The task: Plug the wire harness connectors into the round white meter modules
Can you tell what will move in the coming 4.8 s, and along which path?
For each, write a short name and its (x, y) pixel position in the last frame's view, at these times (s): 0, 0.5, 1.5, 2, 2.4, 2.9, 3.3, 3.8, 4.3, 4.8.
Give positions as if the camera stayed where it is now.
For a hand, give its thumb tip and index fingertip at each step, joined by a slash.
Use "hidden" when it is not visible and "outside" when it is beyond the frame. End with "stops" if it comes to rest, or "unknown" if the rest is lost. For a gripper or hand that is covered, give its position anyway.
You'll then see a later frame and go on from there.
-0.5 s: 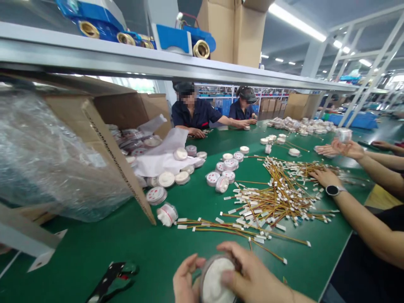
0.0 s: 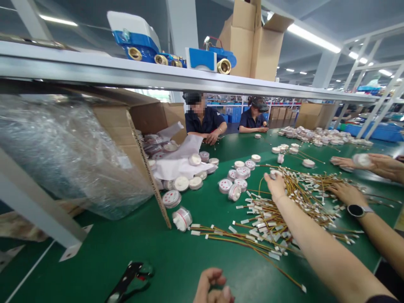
round white meter module with wire: (262, 214) (275, 179) stops
round white meter module: (234, 193) (207, 242) outside outside (162, 301) outside outside outside outside outside
yellow wire harness with white connectors: hidden hidden (217, 237) (232, 264) (240, 274) (243, 281) (249, 302) outside outside outside

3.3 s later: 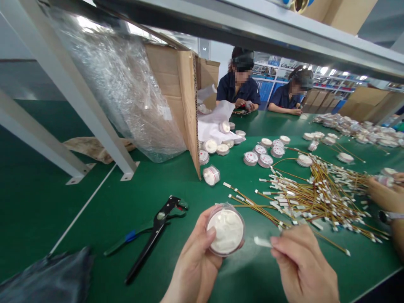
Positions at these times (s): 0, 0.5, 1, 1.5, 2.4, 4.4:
round white meter module: (225, 231) (227, 235) (231, 243) (227, 245) (222, 252) (228, 278)
yellow wire harness with white connectors: (284, 242) (291, 259) (269, 249) (261, 249) (252, 246) (241, 237)
left hand: (214, 226)/(221, 208) (219, 231)/(223, 212) (225, 246)/(223, 211) (235, 263)/(224, 225) (237, 263)/(219, 232) (246, 299)/(231, 250)
right hand: (280, 247)/(275, 247) (270, 272)/(277, 277) (256, 256)/(255, 258) (252, 254)/(251, 257) (247, 257)/(249, 254) (253, 297)/(232, 244)

